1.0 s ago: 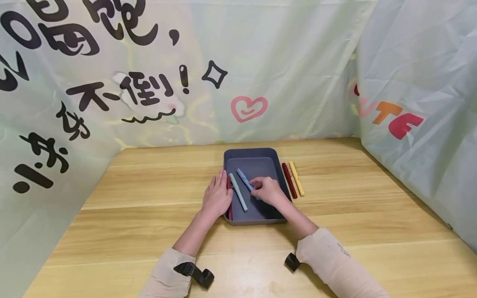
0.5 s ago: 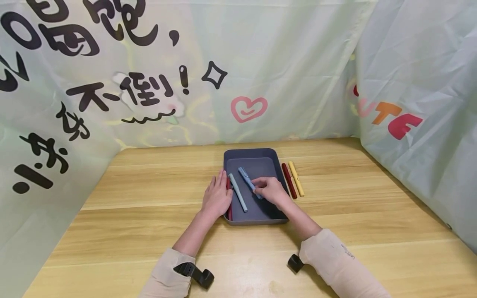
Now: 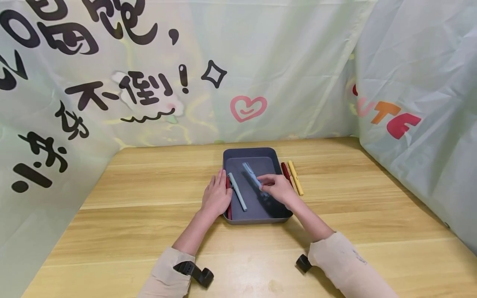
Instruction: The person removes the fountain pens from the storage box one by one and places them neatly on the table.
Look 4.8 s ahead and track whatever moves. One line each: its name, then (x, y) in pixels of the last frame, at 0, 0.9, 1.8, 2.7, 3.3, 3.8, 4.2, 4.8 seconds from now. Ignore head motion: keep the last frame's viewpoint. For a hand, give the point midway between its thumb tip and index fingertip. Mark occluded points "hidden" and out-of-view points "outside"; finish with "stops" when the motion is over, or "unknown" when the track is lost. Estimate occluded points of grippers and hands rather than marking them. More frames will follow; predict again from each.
blue fountain pen: (255, 180) (291, 170) (307, 172) (307, 178) (306, 177) stops
right hand: (263, 184) (300, 175) (315, 175) (314, 180) (313, 181) stops

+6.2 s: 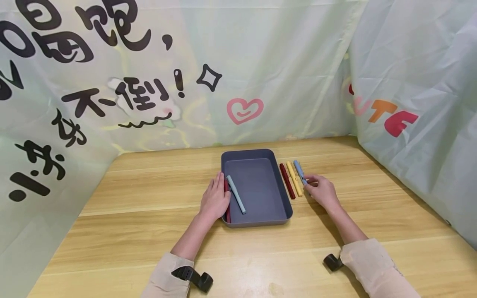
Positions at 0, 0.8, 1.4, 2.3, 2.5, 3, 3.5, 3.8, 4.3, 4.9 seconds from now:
right hand: (310, 181) (300, 177) (267, 183) (241, 194) (240, 195) (237, 201) (240, 198) (243, 195) (245, 196) (250, 194)

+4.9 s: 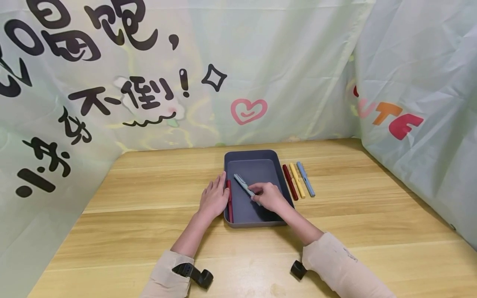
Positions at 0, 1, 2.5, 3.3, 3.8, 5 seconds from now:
gray-green fountain pen: (247, 190) (277, 177) (308, 171) (314, 175) stops
right hand: (253, 195) (284, 182) (316, 176) (322, 179) stops

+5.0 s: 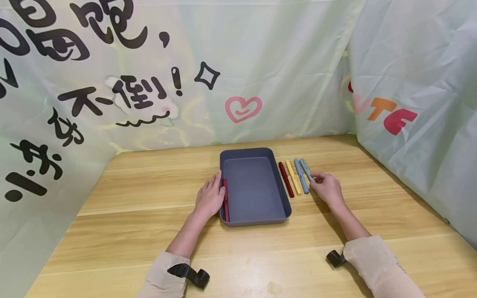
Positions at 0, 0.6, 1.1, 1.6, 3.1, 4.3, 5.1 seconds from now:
right hand: (317, 180) (318, 180) (318, 178) (318, 178) (318, 177) (311, 173) (280, 178)

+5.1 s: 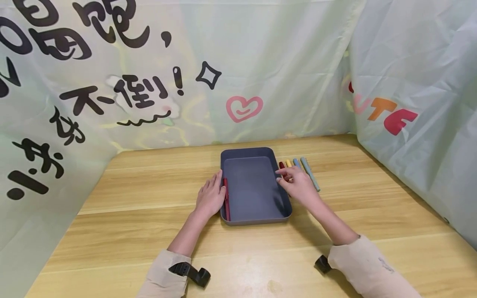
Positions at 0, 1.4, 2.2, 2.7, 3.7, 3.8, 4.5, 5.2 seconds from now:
dark red fountain pen: (227, 199) (227, 199) (228, 199) (231, 197) (243, 189) stops
right hand: (281, 177) (233, 204) (230, 206) (233, 206) (248, 196) stops

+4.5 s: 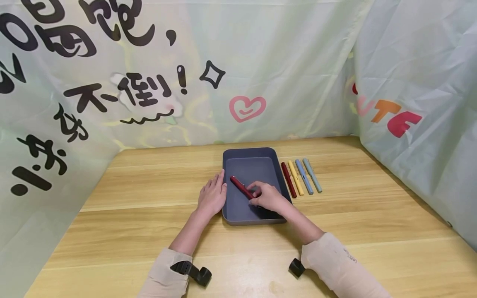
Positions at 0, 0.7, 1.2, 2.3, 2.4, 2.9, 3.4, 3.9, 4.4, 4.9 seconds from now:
dark red fountain pen: (245, 191) (245, 192) (256, 186) (290, 172) (293, 171) (304, 168) (314, 167) (320, 168) (323, 172) (323, 174)
right hand: (251, 197) (253, 197) (264, 192) (299, 177) (302, 176) (313, 172) (322, 171) (329, 171) (331, 176) (330, 177)

